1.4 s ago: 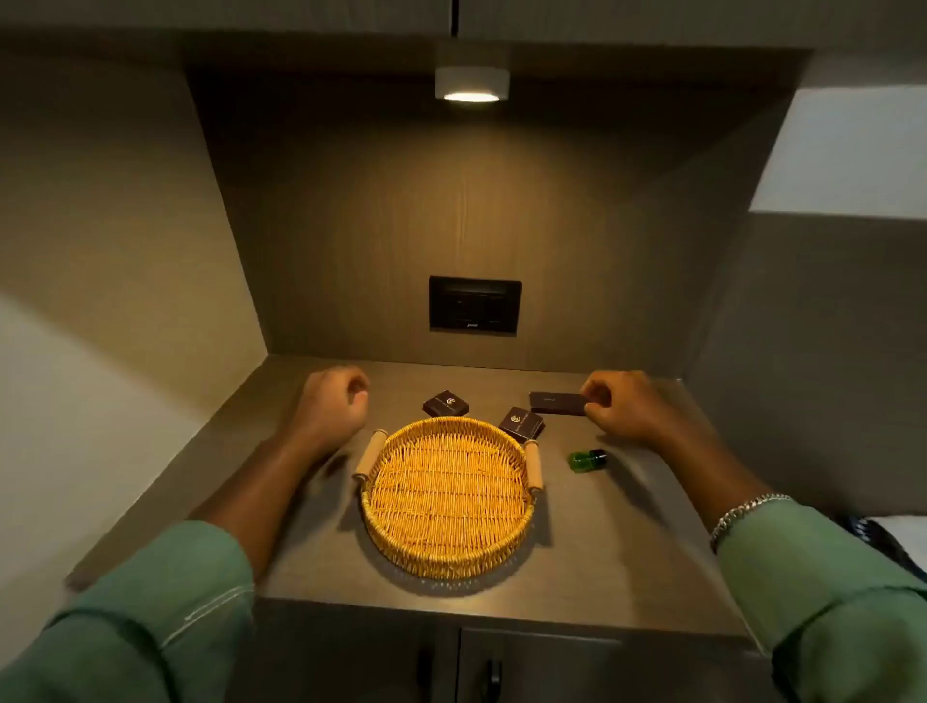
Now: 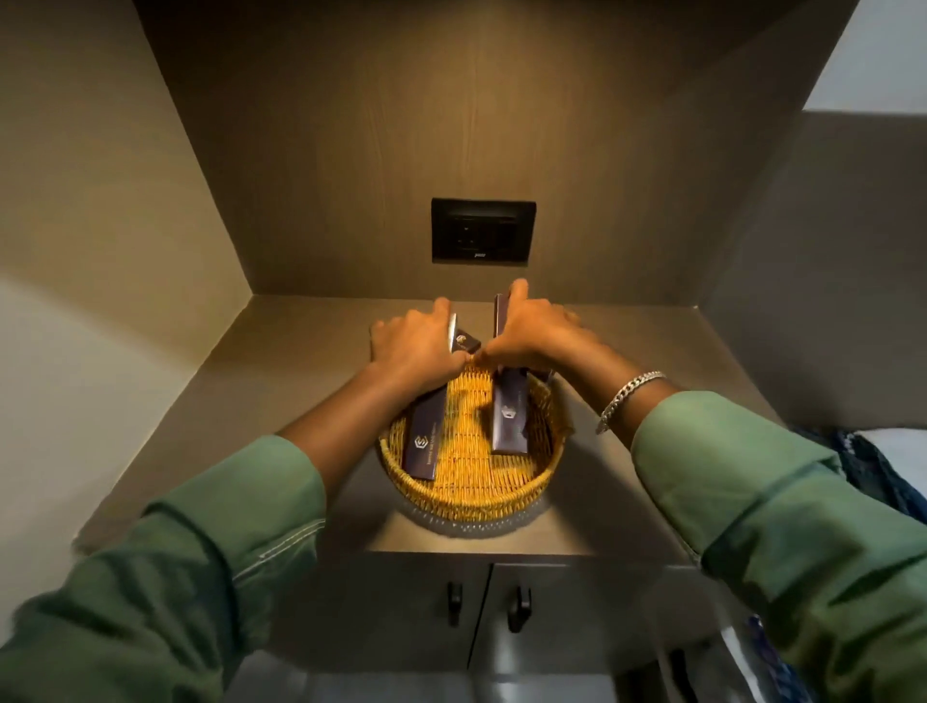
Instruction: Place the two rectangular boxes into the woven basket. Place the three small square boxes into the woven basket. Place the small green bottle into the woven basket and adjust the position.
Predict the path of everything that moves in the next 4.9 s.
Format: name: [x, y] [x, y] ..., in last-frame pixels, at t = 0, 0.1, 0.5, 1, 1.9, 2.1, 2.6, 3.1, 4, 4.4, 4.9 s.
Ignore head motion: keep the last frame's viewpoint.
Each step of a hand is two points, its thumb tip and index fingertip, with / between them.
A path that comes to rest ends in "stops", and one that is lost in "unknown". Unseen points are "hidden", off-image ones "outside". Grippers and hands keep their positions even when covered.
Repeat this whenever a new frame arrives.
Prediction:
long brown rectangular box: [429, 413] [424, 417] [416, 426] [409, 398] stops
long brown rectangular box: [508, 384] [507, 399] [502, 434] stops
small brown square box: [465, 342] [465, 342] [465, 342] [465, 342] [467, 389] [477, 434] [462, 472] [459, 477] [441, 475] stops
small brown square box: [537, 361] [537, 361] [537, 361] [537, 361] [514, 312] [485, 340] [456, 399] [458, 438] [447, 428] stops
small green bottle: [603, 397] [603, 397] [603, 397] [603, 397] [603, 397] [603, 397] hidden hidden [586, 361] [456, 370] [452, 377]
left hand: [470, 354]/[445, 307] [464, 355]/[437, 318] [455, 364]/[428, 334] [459, 308]/[442, 300] [493, 407]/[462, 385] [502, 442]/[462, 411] [491, 481]/[443, 452] [463, 436]/[441, 393] [442, 395]/[396, 339] stops
right hand: [474, 364]/[508, 302] [472, 378]/[510, 319] [476, 389]/[508, 360] [527, 337]/[515, 308] [503, 341]/[501, 302] [478, 367]/[470, 328] [454, 431]/[447, 382] [450, 416]/[453, 377] [573, 371]/[563, 349] [457, 377]/[445, 363] [456, 379]/[446, 347]

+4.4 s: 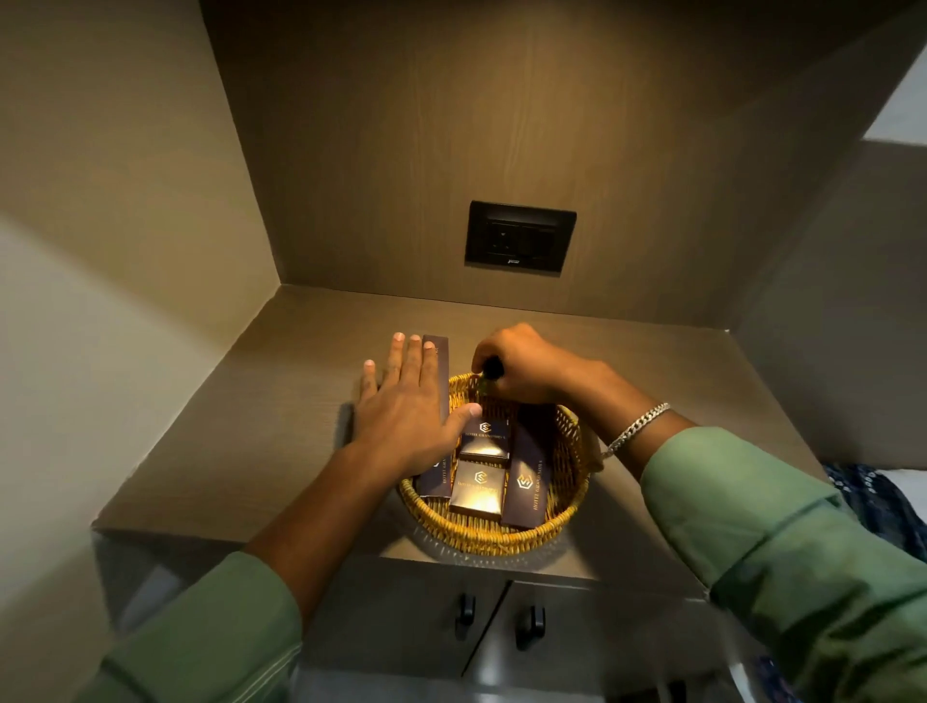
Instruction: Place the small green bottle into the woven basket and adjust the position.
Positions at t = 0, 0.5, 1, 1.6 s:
round woven basket: [492, 467] [492, 467] [486, 463] [485, 429]
left hand: [473, 399]/[428, 337] [470, 395]/[422, 341] [404, 404]/[408, 407] [410, 383]/[411, 390]
right hand: [487, 383]/[475, 368] [486, 385]/[477, 351] [578, 448]/[588, 449] [571, 412]/[585, 416]

